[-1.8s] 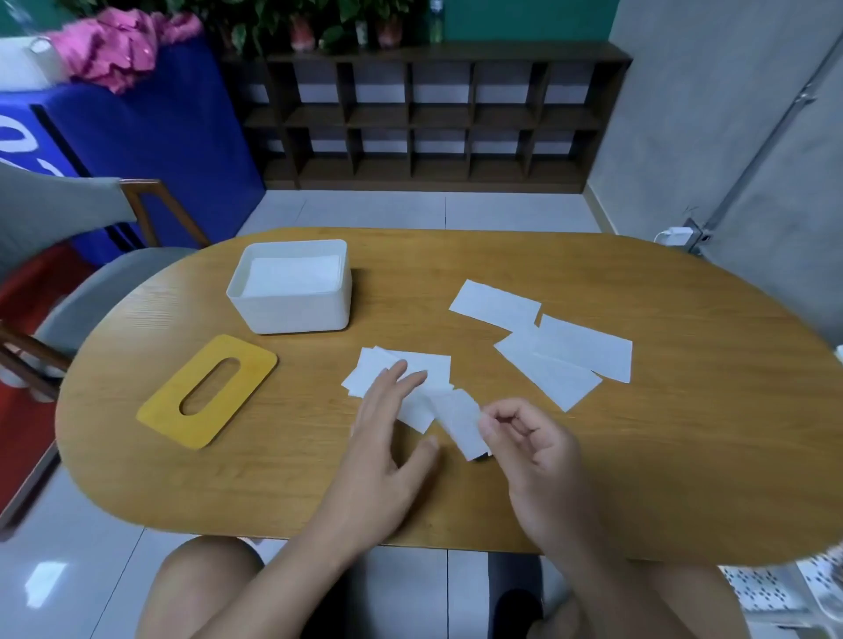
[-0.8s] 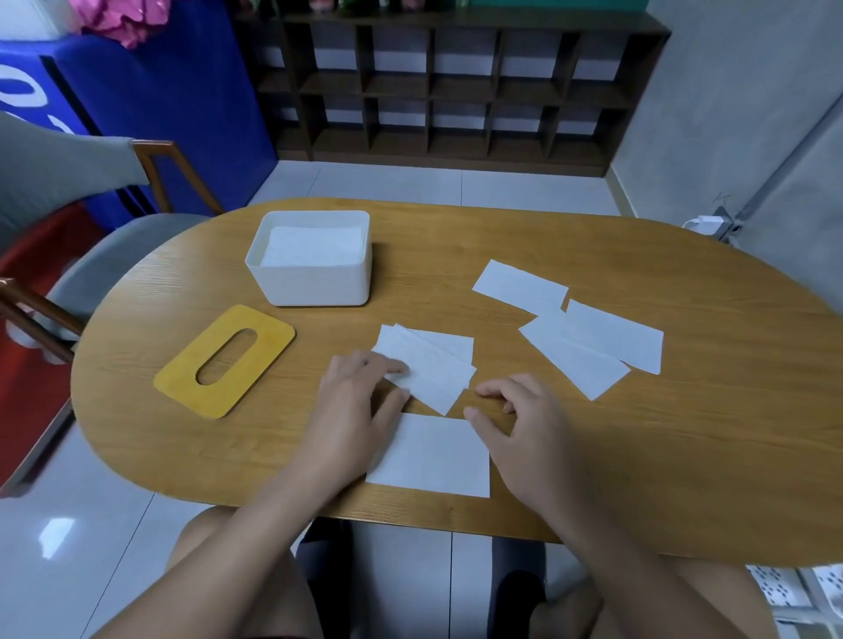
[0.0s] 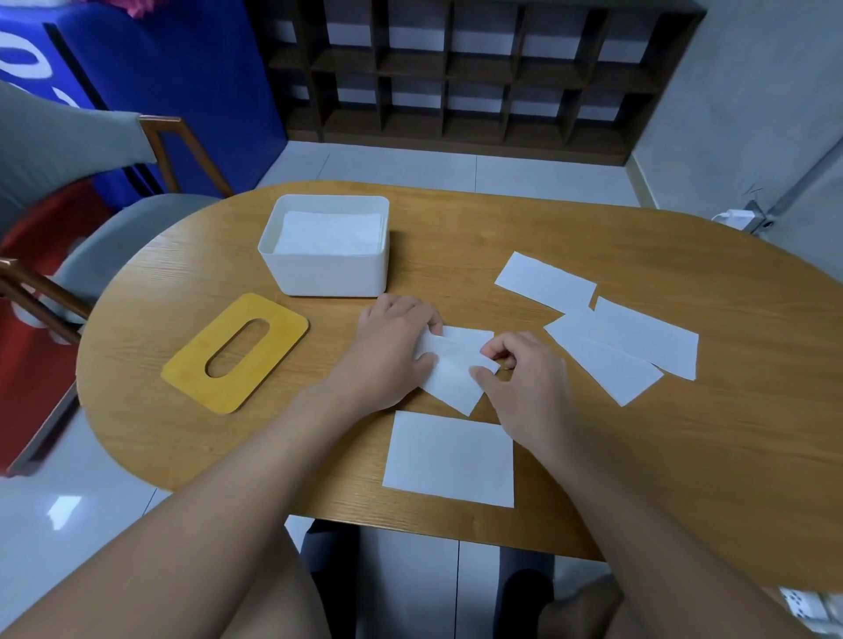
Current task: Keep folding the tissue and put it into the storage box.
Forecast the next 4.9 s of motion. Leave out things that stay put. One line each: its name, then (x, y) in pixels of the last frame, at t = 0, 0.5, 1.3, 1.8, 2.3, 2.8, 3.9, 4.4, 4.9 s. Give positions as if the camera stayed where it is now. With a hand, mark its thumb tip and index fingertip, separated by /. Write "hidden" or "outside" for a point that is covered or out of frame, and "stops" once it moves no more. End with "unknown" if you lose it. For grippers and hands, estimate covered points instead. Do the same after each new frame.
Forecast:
white folded tissue: (449, 369) (459, 373) (451, 463) (451, 463) (451, 463) (451, 463) hidden hidden hidden
white folded tissue: (466, 337) (466, 337) (466, 337) (452, 350) (452, 347) (467, 424) (461, 470) (465, 401) (455, 406)
left hand: (430, 353)/(437, 334) (433, 331)/(436, 337) (418, 401)/(420, 380) (425, 343)/(415, 310) (421, 341)/(418, 327) (437, 409)/(432, 357) (436, 467)/(415, 442) (437, 408)/(429, 376) (425, 406)/(417, 356)
right hand: (475, 364)/(482, 356) (506, 346)/(510, 344) (502, 417)/(509, 397) (479, 339)/(491, 318) (481, 351)/(488, 339) (507, 396)/(515, 378) (478, 470)/(504, 465) (494, 404)/(496, 383) (467, 424)/(490, 384)

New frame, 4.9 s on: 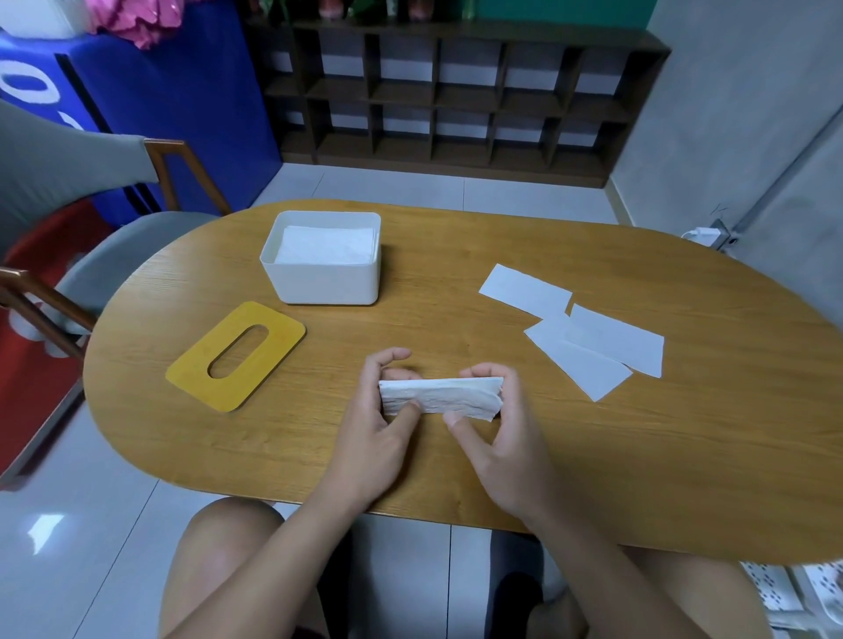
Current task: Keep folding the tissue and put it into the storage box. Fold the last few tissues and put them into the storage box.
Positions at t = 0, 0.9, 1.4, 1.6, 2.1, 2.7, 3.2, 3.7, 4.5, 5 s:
white folded tissue: (441, 397) (433, 399) (346, 275) (321, 233) (334, 244) (326, 244) stops
white folded tissue: (578, 357) (578, 357) (578, 357) (578, 357) (578, 357) (578, 357) (574, 344) (490, 387) (462, 417) (456, 477)
white folded tissue: (618, 340) (618, 340) (618, 340) (618, 340) (618, 340) (618, 340) (618, 340) (540, 362) (490, 382) (490, 382)
white folded tissue: (526, 291) (526, 291) (526, 291) (526, 291) (526, 291) (526, 291) (526, 291) (433, 336) (382, 370) (382, 370)
left hand: (415, 399)/(407, 353) (396, 403)/(372, 356) (310, 283)/(309, 270) (285, 240)/(288, 231) (305, 239)/(302, 242) (484, 336)/(486, 327) (557, 330)/(562, 301) (475, 398)/(465, 361) (438, 432)/(445, 410) (418, 439)/(393, 458)
right hand: (452, 414)/(473, 378) (462, 402)/(475, 383) (391, 279)/(392, 277) (365, 238)/(358, 231) (361, 243)/(366, 238) (493, 337)/(507, 319) (564, 359)/(578, 340) (500, 408)/(503, 385) (476, 420)/(474, 431) (467, 435)/(469, 424)

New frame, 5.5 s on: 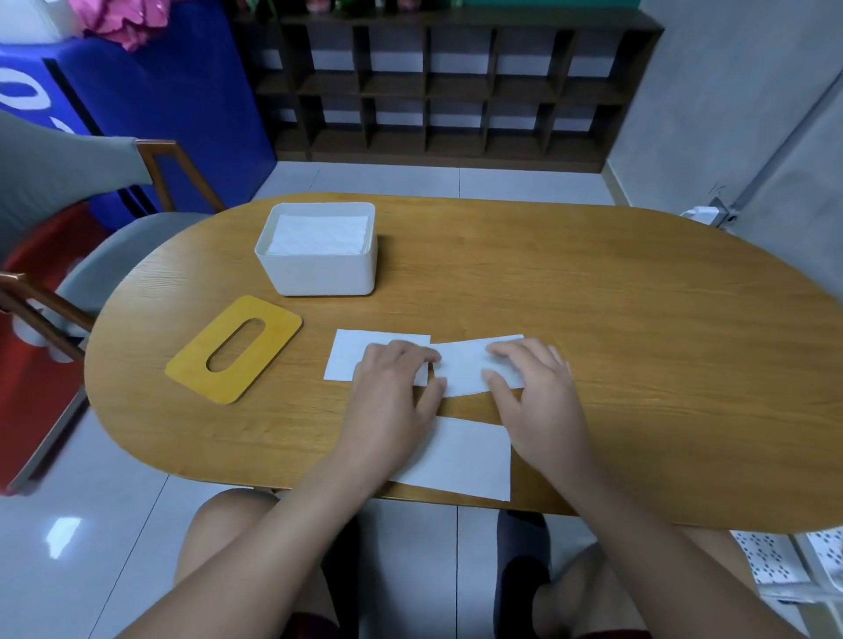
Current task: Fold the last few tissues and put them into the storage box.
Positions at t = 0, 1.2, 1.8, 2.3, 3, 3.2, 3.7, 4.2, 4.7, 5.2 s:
white folded tissue: (476, 365) (456, 436) (458, 459) (438, 422) (438, 422) (438, 422) (438, 422) hidden hidden hidden
white folded tissue: (374, 354) (374, 354) (374, 354) (381, 358) (379, 352) (391, 345) (454, 382) (440, 413) (443, 413) (446, 394)
left hand: (436, 377)/(433, 360) (425, 391)/(417, 396) (433, 421)/(427, 412) (391, 375)/(386, 355) (360, 341)/(365, 340) (374, 322)/(377, 324) (429, 347)/(427, 326) (411, 397)/(415, 374) (429, 418)/(414, 378) (420, 390)/(413, 367)
right hand: (493, 372)/(490, 354) (495, 406)/(514, 430) (501, 429)/(509, 423) (484, 426)/(487, 409) (481, 393)/(476, 379) (465, 378)/(469, 357) (496, 358)/(491, 341) (485, 401)/(481, 385) (461, 412)/(478, 384) (473, 397)/(482, 363)

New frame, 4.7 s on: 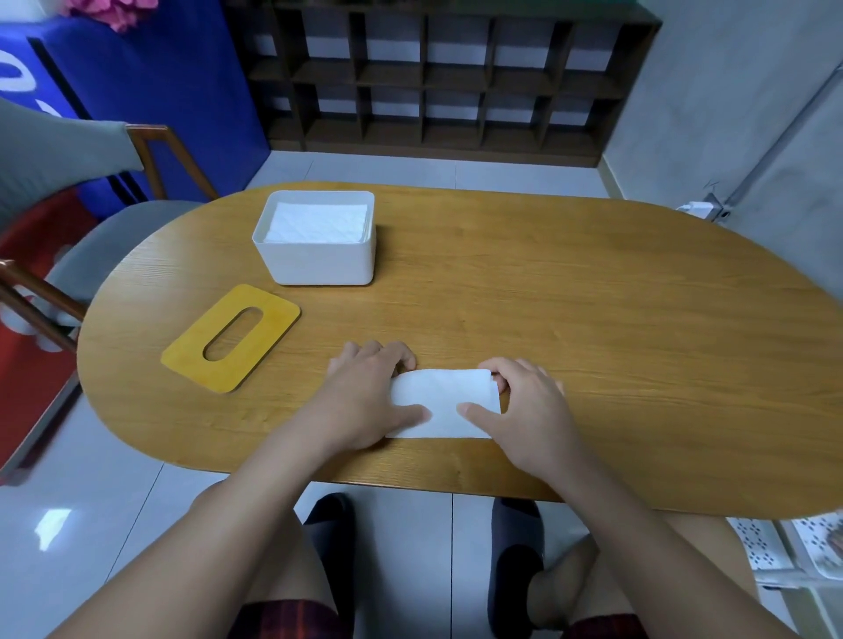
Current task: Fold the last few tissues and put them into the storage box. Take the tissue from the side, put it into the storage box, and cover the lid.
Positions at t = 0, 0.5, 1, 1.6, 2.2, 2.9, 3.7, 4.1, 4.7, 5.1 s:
white folded tissue: (444, 402) (447, 382) (449, 365) (448, 368) (394, 354) (328, 223) (335, 227) (309, 223) stops
left hand: (429, 407)/(414, 367) (421, 379)/(414, 356) (416, 365)/(413, 324) (414, 366)/(401, 313) (353, 342)/(330, 305) (283, 223)/(287, 215) (326, 228)/(325, 210) (362, 213)/(357, 174) outside outside
right hand: (461, 401)/(478, 374) (474, 386)/(483, 353) (472, 373)/(480, 349) (470, 369)/(476, 369) (435, 348)/(451, 325) (352, 215)/(354, 210) (336, 234)/(336, 214) (382, 211)/(384, 184) outside outside

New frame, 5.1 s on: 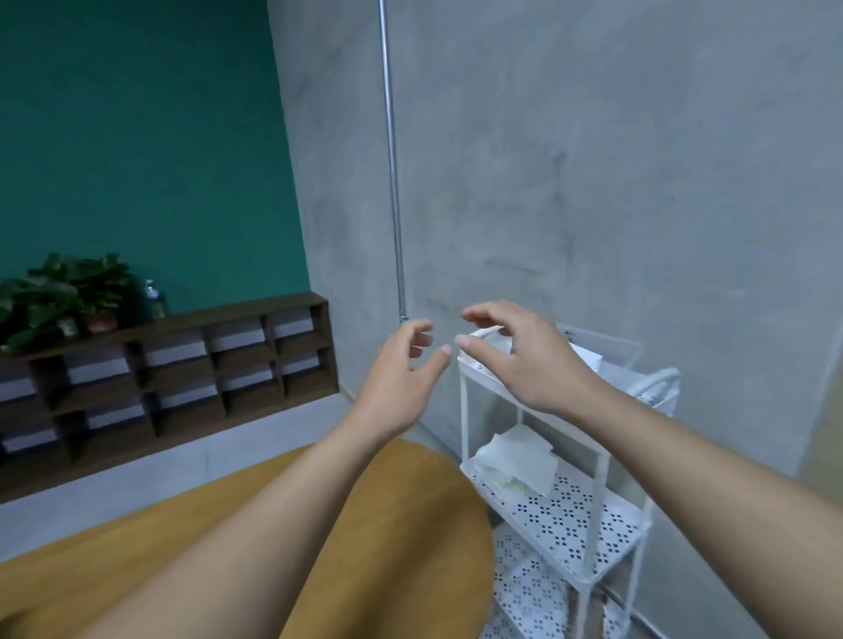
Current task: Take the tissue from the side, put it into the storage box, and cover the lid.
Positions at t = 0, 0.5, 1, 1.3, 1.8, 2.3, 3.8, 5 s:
white folded tissue: (584, 357) (584, 357) (560, 352) (557, 347) (488, 304) (211, 471) outside outside
left hand: (448, 346)/(435, 324) (526, 332)/(545, 332) (542, 347)/(545, 368) (536, 352)/(544, 370) (495, 336)/(500, 329) (202, 467)/(199, 465) outside outside
right hand: (459, 338)/(461, 318) (555, 325)/(555, 324) (556, 348)/(577, 348) (557, 348)/(569, 344) (500, 301)/(501, 291) (227, 463)/(223, 444) outside outside

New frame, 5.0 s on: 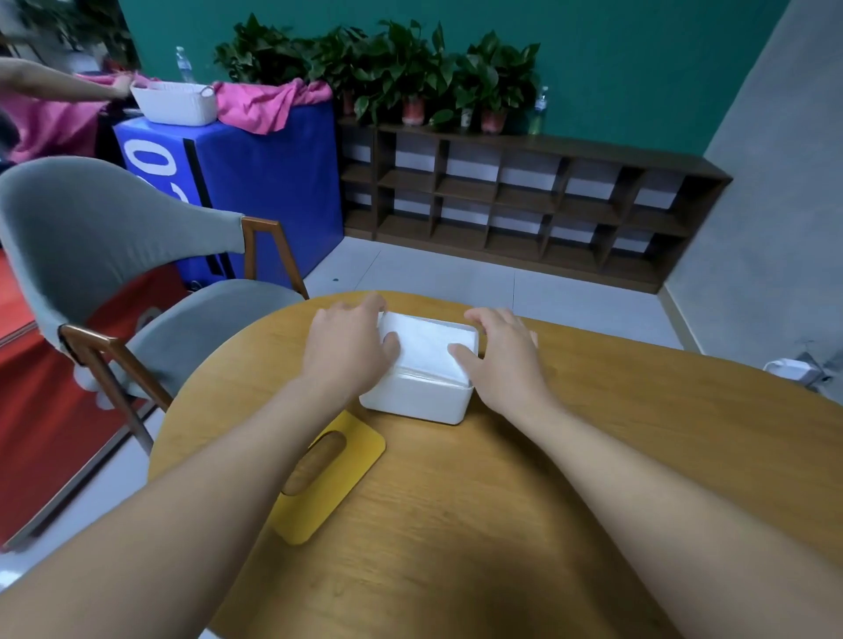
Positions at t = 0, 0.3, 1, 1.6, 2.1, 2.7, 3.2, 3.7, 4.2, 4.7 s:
white folded tissue: (425, 347) (434, 346) (448, 369) (467, 374) stops
yellow slotted lid: (316, 468) (316, 468) (316, 468) (316, 468) (316, 468) (311, 480) (366, 450) (475, 357) (475, 376) (473, 371)
left hand: (390, 329)/(380, 306) (429, 343)/(433, 328) (481, 409)/(444, 344) (431, 400)/(401, 330) (334, 503)/(265, 427) (345, 511)/(271, 433) (389, 521)/(346, 375) (439, 336)/(407, 322) (430, 356)/(417, 340) (423, 357)/(402, 332)
right hand: (458, 343)/(466, 319) (427, 365)/(442, 323) (438, 420)/(459, 349) (429, 440)/(443, 363) (343, 480)/(332, 428) (333, 475)/(363, 423) (418, 434)/(419, 404) (518, 360)/(528, 337) (520, 376)/(520, 375) (517, 371)/(524, 375)

